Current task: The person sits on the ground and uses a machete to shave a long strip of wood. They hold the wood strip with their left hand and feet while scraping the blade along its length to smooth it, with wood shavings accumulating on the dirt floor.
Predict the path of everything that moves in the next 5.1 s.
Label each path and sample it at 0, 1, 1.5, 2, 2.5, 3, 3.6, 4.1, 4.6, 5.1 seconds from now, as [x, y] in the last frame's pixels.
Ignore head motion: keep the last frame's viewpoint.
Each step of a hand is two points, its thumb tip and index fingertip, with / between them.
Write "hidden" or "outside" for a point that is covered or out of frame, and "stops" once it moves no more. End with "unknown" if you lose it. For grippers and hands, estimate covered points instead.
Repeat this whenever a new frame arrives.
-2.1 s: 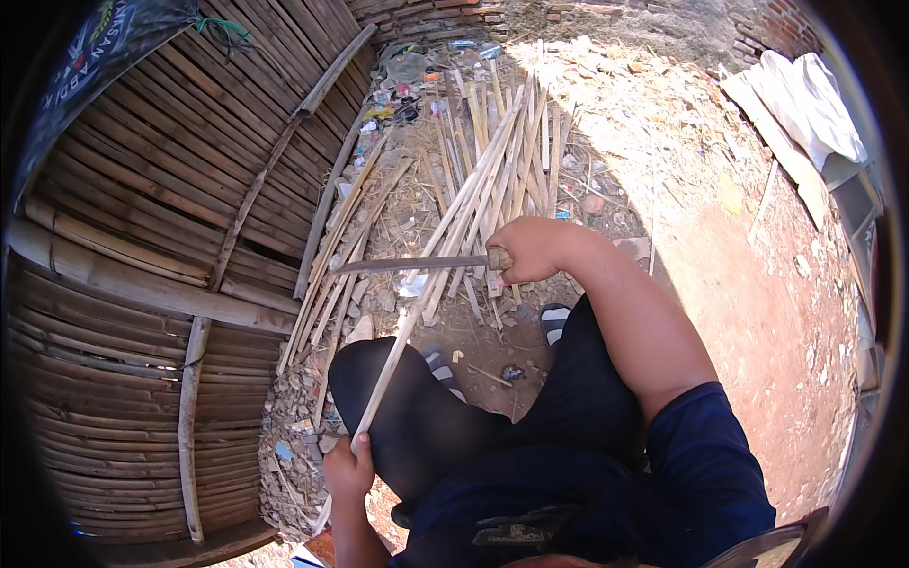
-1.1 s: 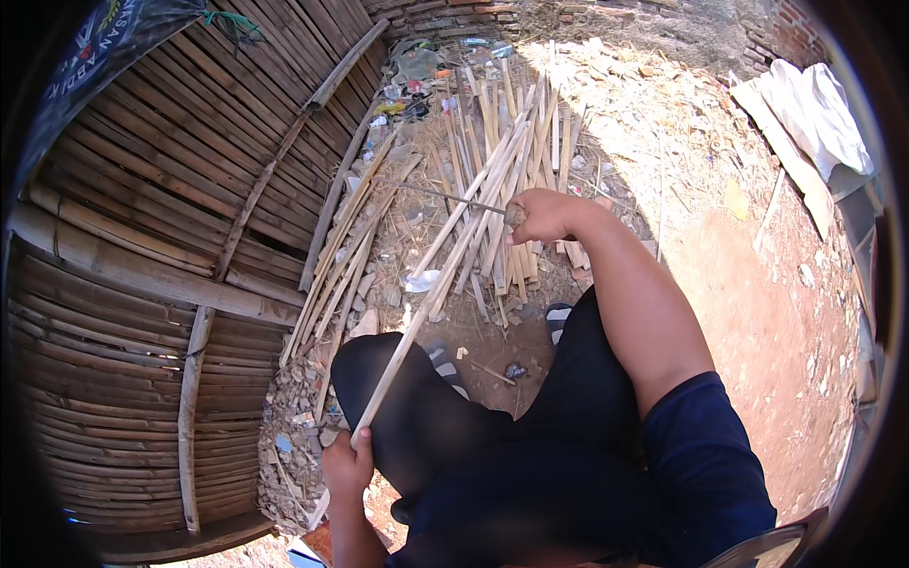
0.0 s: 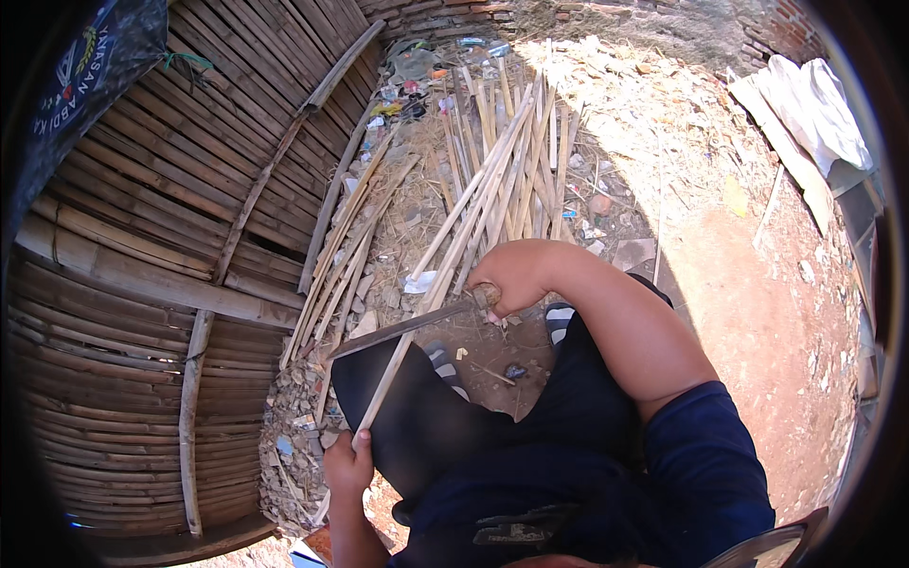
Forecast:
machete with wooden handle: [420, 321] [442, 217] [470, 156] [427, 257] [422, 338] [433, 234] [472, 168] [480, 159] [432, 281] [428, 308]
long thin bamboo strip: [438, 284] [431, 284] [426, 274] [418, 273] [425, 274] [423, 270] [427, 271] [430, 282] stops
right hand: [495, 315]/[480, 290] [510, 256]/[507, 222] [515, 208]/[523, 186] [509, 274]/[492, 249] [491, 320]/[480, 296] [511, 266]/[508, 237] [524, 221]/[530, 193] [524, 216]/[528, 187] [509, 288]/[500, 261] [504, 308]/[497, 279]

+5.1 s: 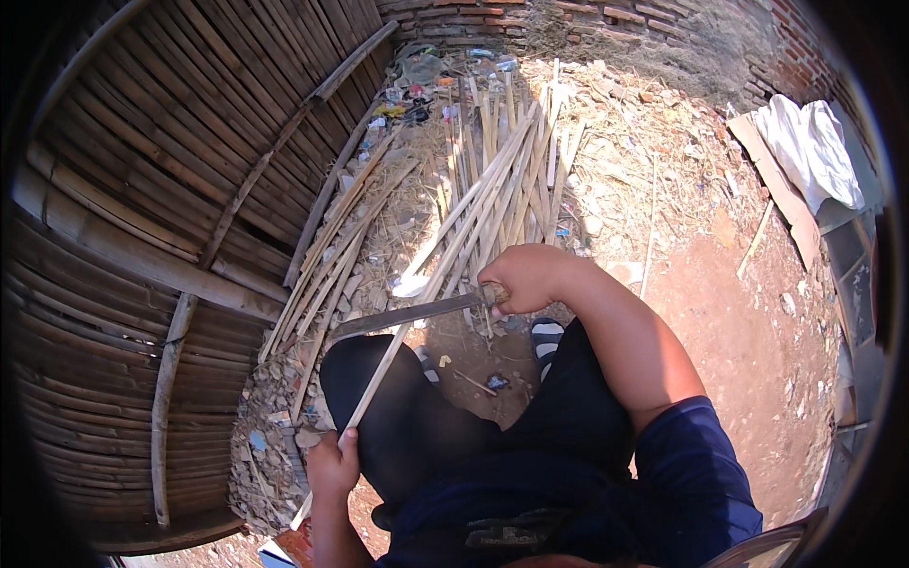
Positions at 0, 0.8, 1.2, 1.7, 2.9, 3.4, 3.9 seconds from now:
machete with wooden handle: [423, 311] [435, 273] [437, 255] [473, 178] [443, 192] [404, 192] [370, 234]
long thin bamboo strip: [430, 287] [425, 286] [433, 288] [426, 283] [406, 248] [422, 133] [419, 153]
left hand: [352, 427]/[342, 449] [351, 429]/[341, 448] [354, 427]/[344, 446] [349, 425]/[340, 447] [336, 421]/[329, 443] [376, 252]/[347, 275] [384, 263]/[356, 280]
right hand: [499, 317]/[493, 289] [505, 289]/[503, 265] [511, 289]/[503, 256] [524, 234]/[528, 205] [497, 244]/[505, 218] [472, 227]/[481, 202] [438, 257]/[448, 228]

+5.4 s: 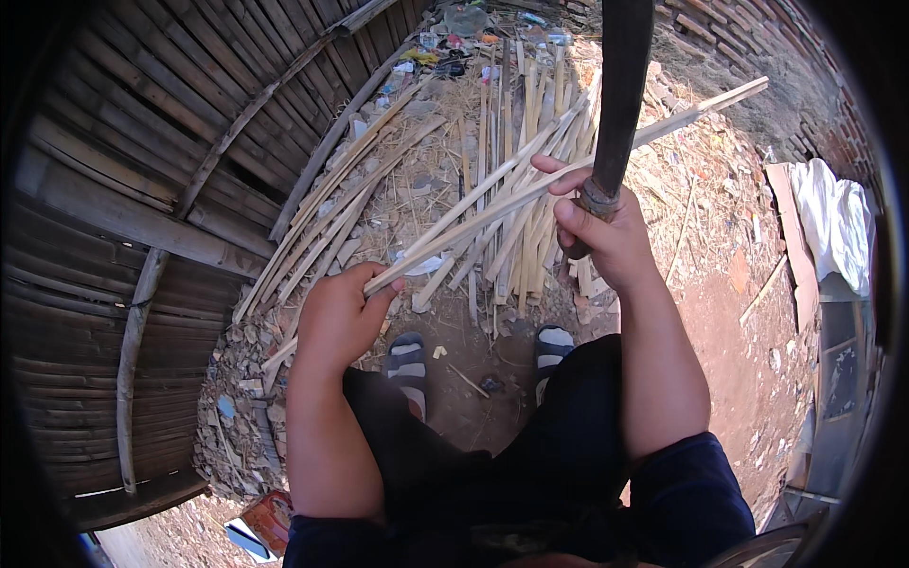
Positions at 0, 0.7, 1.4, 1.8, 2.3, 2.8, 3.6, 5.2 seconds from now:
machete with wooden handle: [619, 121] [470, 133] [466, 139] [444, 185] [418, 234] [449, 152] [433, 195] [453, 153]
long thin bamboo strip: [518, 199] [491, 129] [489, 126] [501, 131] [510, 119] [509, 113] [522, 144] [505, 118]
left hand: [396, 288]/[384, 281] [387, 262]/[349, 245] [383, 260]/[350, 248] [386, 266]/[353, 251] [409, 265]/[373, 239] [402, 269]/[371, 256] [411, 281]/[377, 259] [397, 260]/[364, 251]
right hand: [553, 205]/[554, 192] [533, 214]/[555, 198] [526, 215]/[544, 196] [518, 257]/[528, 213] [520, 253]/[536, 235] [547, 216]/[560, 200] [543, 224]/[551, 210] [545, 215]/[564, 207]

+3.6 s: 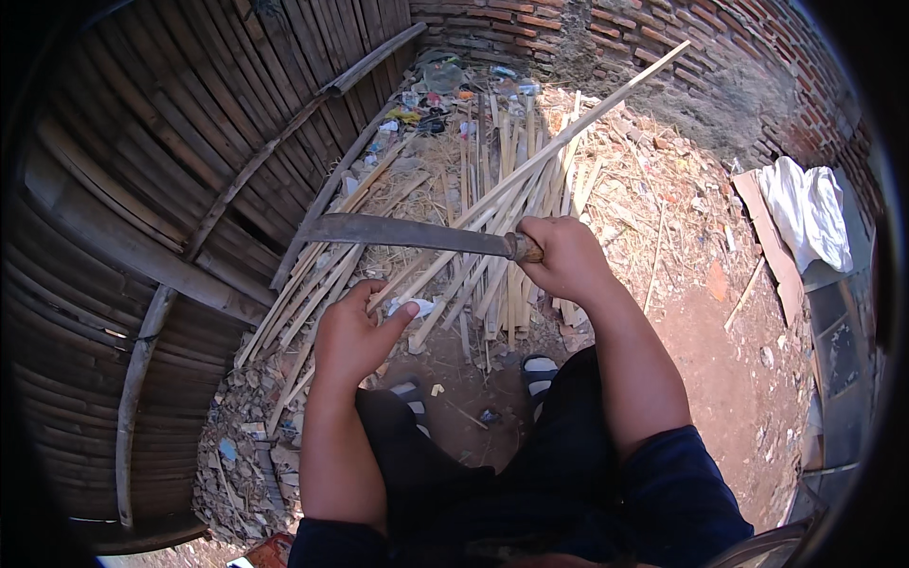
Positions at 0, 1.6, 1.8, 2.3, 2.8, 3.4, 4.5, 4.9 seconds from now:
machete with wooden handle: [429, 237] [444, 201] [407, 281] [433, 222] [521, 139] [498, 137] [482, 158] [430, 250]
long thin bamboo strip: [500, 189] [484, 168] [489, 170] [473, 173] [489, 191] [483, 167] [481, 178] [486, 179]
left hand: [414, 310]/[382, 295] [401, 293]/[370, 288] [400, 299]/[371, 292] [397, 292]/[365, 283] [402, 302]/[367, 287] [412, 307]/[389, 296] [394, 295]/[356, 285] [399, 295]/[363, 282]
right hand: [522, 254]/[528, 242] [523, 246]/[538, 238] [506, 271]/[510, 261] [518, 257]/[529, 246] [548, 214]/[564, 211] [548, 216]/[559, 210] [550, 223]/[561, 215] [516, 261]/[530, 250]

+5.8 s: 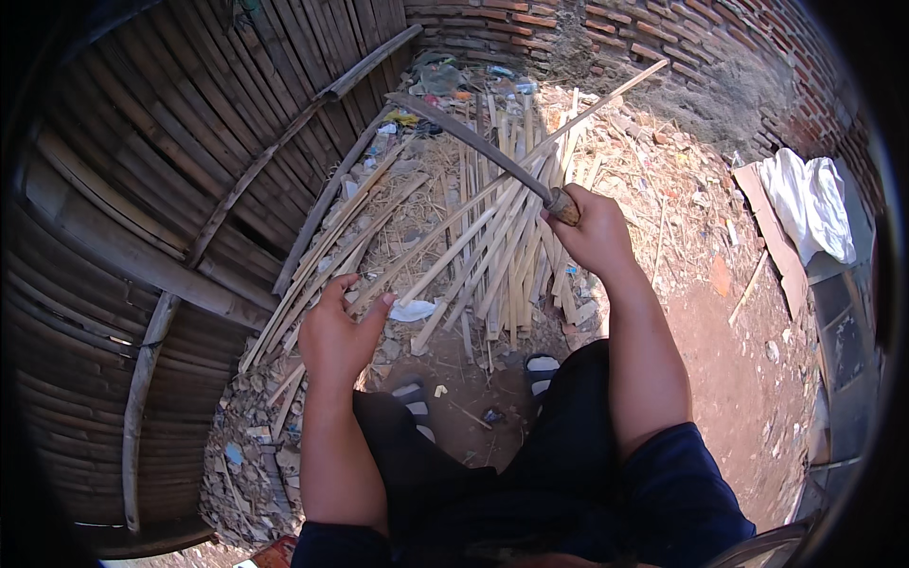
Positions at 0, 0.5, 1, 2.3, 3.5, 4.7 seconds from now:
machete with wooden handle: [487, 151] [418, 273] [460, 184] [539, 125] [495, 140] [414, 266]
long thin bamboo strip: [484, 193] [481, 184] [485, 173] [479, 178] [479, 192] [490, 185]
left hand: [390, 300]/[350, 283] [391, 302]/[356, 289] [398, 297]/[363, 285] [391, 297]/[355, 283] [393, 304]/[357, 289] [404, 318]/[375, 306]
right hand: [548, 218]/[561, 213] [508, 274]/[517, 262] [528, 241]/[544, 232] [559, 205]/[572, 204] [549, 212]/[563, 206] [511, 260]/[516, 254]

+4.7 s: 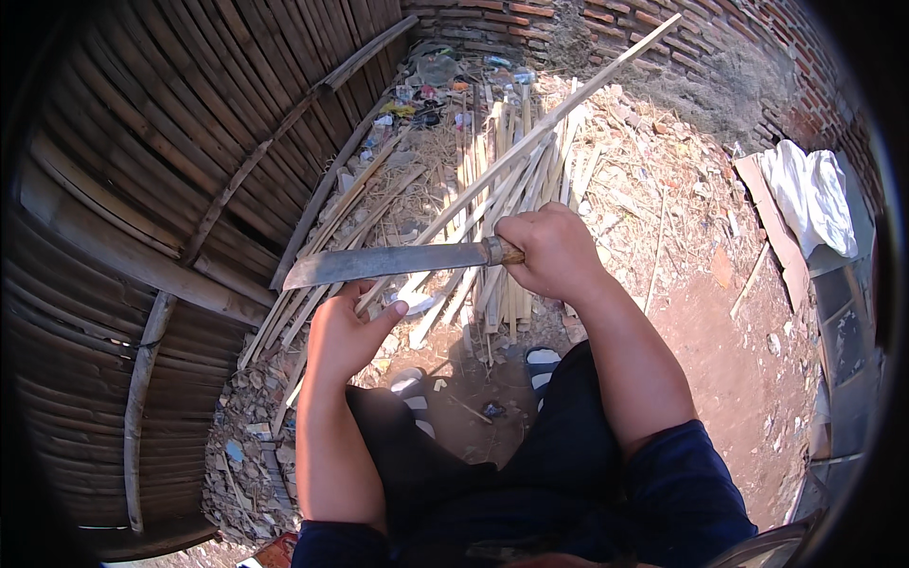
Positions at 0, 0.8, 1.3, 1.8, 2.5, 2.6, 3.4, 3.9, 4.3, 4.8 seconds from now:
machete with wooden handle: [412, 258] [454, 163] [424, 235] [449, 178] [448, 170] [409, 241] [424, 221] [456, 172] [554, 127] [425, 203]
long thin bamboo strip: [490, 175] [458, 159] [473, 177] [477, 174] [477, 174] [474, 178] [475, 200] [473, 182] [452, 174] [474, 175]
left hand: [402, 311]/[373, 299] [392, 295]/[359, 281] [375, 288]/[340, 276] [383, 286]/[347, 275] [382, 286]/[346, 275] [379, 288]/[343, 277] [376, 294]/[340, 281] [388, 288]/[351, 274] [376, 287]/[342, 274] [379, 291]/[343, 277]
right hand: [511, 252]/[516, 245] [533, 214]/[544, 205] [521, 243]/[528, 232] [524, 231]/[539, 223] [524, 232]/[539, 222] [498, 259]/[509, 246] [506, 260]/[521, 242] [520, 238]/[535, 226] [559, 196]/[571, 192] [507, 247]/[520, 232]

